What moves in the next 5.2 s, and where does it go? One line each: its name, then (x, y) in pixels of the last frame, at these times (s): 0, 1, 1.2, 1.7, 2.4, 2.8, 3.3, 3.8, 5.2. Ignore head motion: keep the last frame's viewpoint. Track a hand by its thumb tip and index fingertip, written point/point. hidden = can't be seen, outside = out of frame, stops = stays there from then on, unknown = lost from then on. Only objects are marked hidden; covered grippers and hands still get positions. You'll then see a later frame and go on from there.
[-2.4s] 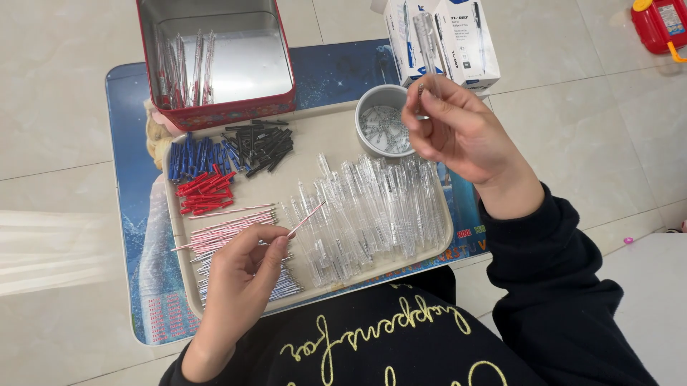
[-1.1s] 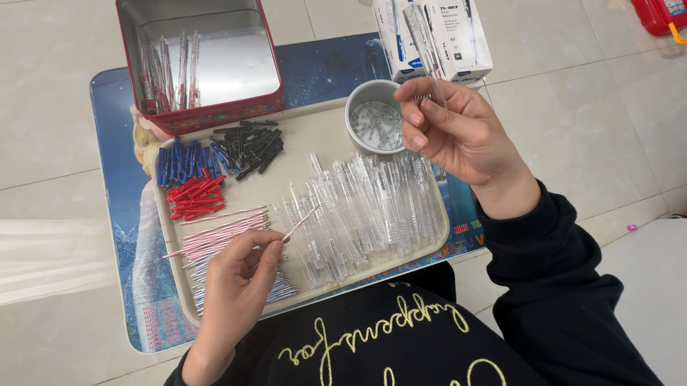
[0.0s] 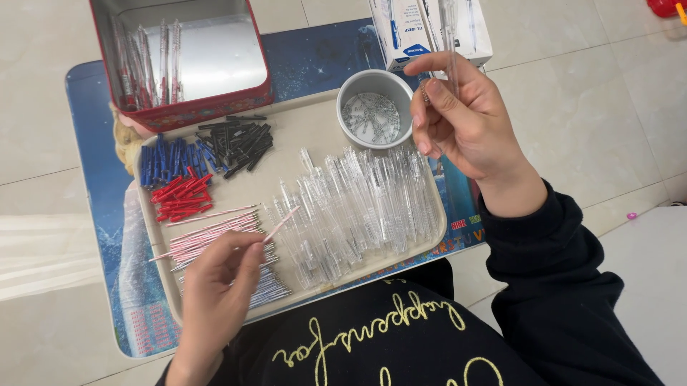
red-striped ink refill: (275, 229) (175, 202) (174, 207) (173, 207) (211, 217) (202, 238) (202, 238) (202, 238) hidden
clear pen barrel: (451, 59) (398, 76) (391, 77) (401, 64) (408, 90) (327, 181) (321, 202) hidden hidden
clear pen barrel with spring: hidden hidden hidden hidden hidden hidden hidden (122, 84) (304, 139)
left hand: (257, 249)/(266, 243) (167, 210)/(177, 210) (168, 216)/(176, 215) (169, 216)/(175, 216) (191, 220)/(191, 218) (197, 232)/(187, 220) (170, 234)/(165, 225) (149, 120)/(151, 114) (277, 149)/(280, 135)
right hand: (428, 85)/(409, 72) (390, 100)/(374, 87) (389, 99)/(373, 84) (401, 87)/(381, 75) (417, 102)/(413, 104) (339, 183)/(328, 170) (333, 208)/(326, 219) (342, 128)/(314, 143) (325, 136)/(303, 116)

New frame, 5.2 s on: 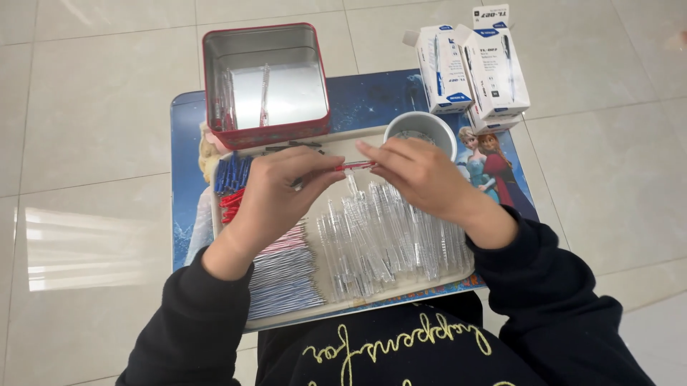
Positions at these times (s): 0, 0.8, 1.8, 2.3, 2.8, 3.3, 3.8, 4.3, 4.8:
clear pen barrel with spring: (361, 165) (363, 167) (380, 157) (356, 195) (362, 210) (384, 237) (450, 147) (441, 149) hidden
red-striped ink refill: hidden hidden hidden hidden (328, 237) (332, 248) (272, 232) (254, 235) (268, 236)
red pen plunger: (339, 168) (342, 169) (248, 189) hidden hidden hidden hidden hidden hidden
left hand: (340, 171)/(344, 159) (341, 168)/(345, 166) (246, 186)/(251, 177) (294, 225)/(299, 200) (308, 259)/(329, 258) (306, 269)/(327, 266) (260, 252)/(273, 237) (242, 246)/(254, 235) (245, 243)/(251, 228)
right hand: (377, 165)/(361, 147) (374, 166)/(365, 159) (376, 158)/(366, 150) (362, 190)/(356, 195) (378, 190)/(359, 205) (373, 246)/(349, 226) (428, 154)/(425, 152) (426, 157)/(416, 139) (394, 238)/(376, 250)

